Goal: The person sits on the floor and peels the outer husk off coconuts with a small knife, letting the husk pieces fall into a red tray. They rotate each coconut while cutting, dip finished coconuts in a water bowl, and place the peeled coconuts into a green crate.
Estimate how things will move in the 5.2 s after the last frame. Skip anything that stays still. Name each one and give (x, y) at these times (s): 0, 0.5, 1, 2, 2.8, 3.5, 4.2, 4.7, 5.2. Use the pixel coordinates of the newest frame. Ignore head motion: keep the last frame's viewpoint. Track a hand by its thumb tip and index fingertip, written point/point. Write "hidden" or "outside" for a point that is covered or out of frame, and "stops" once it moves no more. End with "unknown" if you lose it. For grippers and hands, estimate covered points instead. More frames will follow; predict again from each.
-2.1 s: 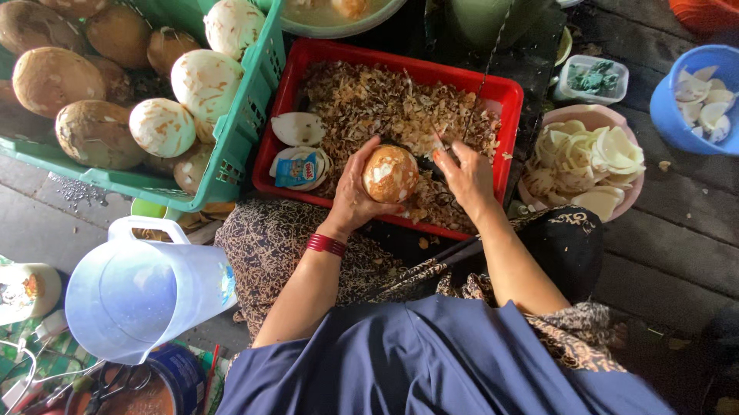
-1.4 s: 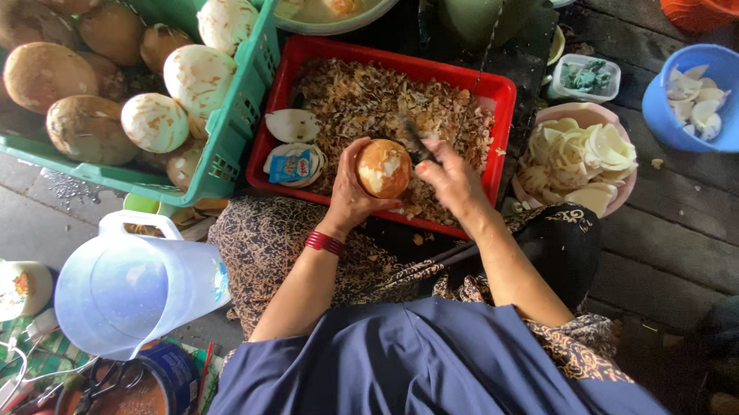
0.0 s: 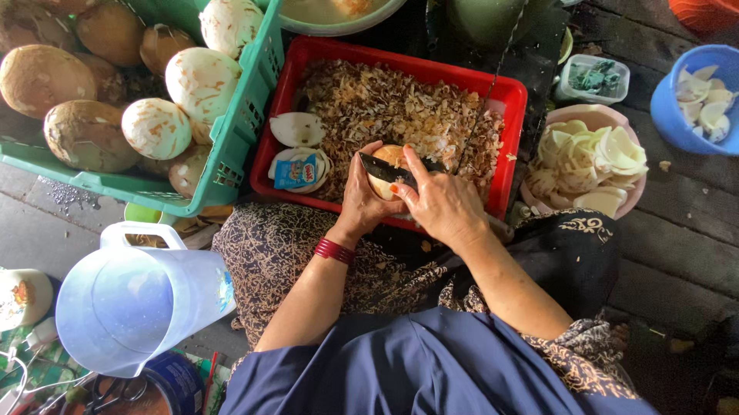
dark-bladed knife: (410, 181) (414, 163) (430, 176) (415, 180) (414, 183) (414, 165) (426, 168) (423, 168) (411, 190)
left hand: (414, 201)/(380, 142) (414, 203)/(379, 141) (411, 201)/(378, 142) (409, 201)/(383, 143) (410, 196)/(381, 135) (410, 195)/(380, 135) (414, 200)/(383, 135) (414, 204)/(379, 133) (408, 185)/(376, 136)
right hand: (397, 187)/(410, 144) (403, 159)/(407, 132) (420, 152)/(412, 152) (394, 183)/(420, 152) (392, 182)/(418, 140) (401, 166)/(419, 160) (422, 142)/(418, 151) (412, 160)/(418, 143) (393, 197)/(420, 144)

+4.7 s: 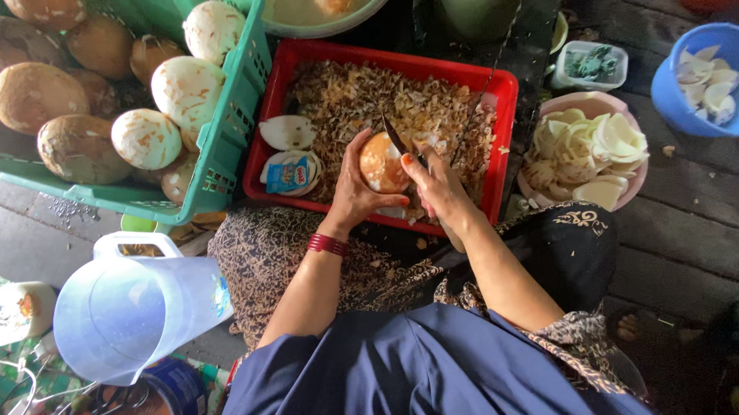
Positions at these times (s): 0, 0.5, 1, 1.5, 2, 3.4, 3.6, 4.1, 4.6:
dark-bladed knife: (416, 165) (405, 188) (430, 179) (416, 160) (417, 157) (427, 175) (425, 172) (412, 164) (407, 182)
left hand: (409, 202)/(370, 132) (402, 183)/(367, 135) (404, 197)/(368, 138) (407, 193)/(375, 133) (407, 192)/(375, 134) (405, 201)/(379, 136) stops
right hand: (403, 158)/(411, 140) (387, 195)/(412, 142) (420, 145)/(406, 142) (399, 163)/(419, 149) (404, 154)/(418, 163) (412, 151)/(410, 157) (408, 155)/(405, 155) (391, 153)/(408, 133) (389, 184)/(409, 141)

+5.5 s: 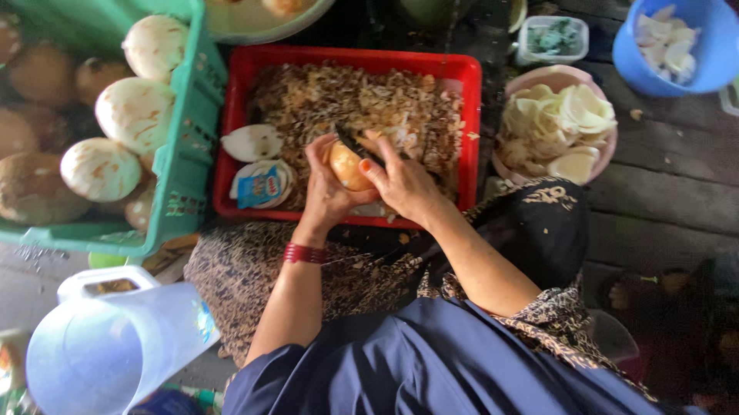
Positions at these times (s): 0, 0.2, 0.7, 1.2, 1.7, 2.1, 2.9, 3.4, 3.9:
dark-bladed knife: (375, 163) (381, 164) (387, 157) (374, 169) (380, 177) (392, 149) (384, 181) (386, 182) (382, 178)
left hand: (385, 190)/(336, 136) (371, 191)/(326, 137) (373, 193)/(340, 133) (384, 186)/(348, 131) (381, 197)/(354, 133) (383, 196)/(350, 127) (385, 196)/(356, 134) stops
right hand: (364, 160)/(371, 134) (370, 167)/(381, 157) (370, 157)/(382, 119) (356, 169)/(375, 146) (366, 183)/(385, 138) (380, 141)/(397, 137) (367, 187)/(387, 146) stops

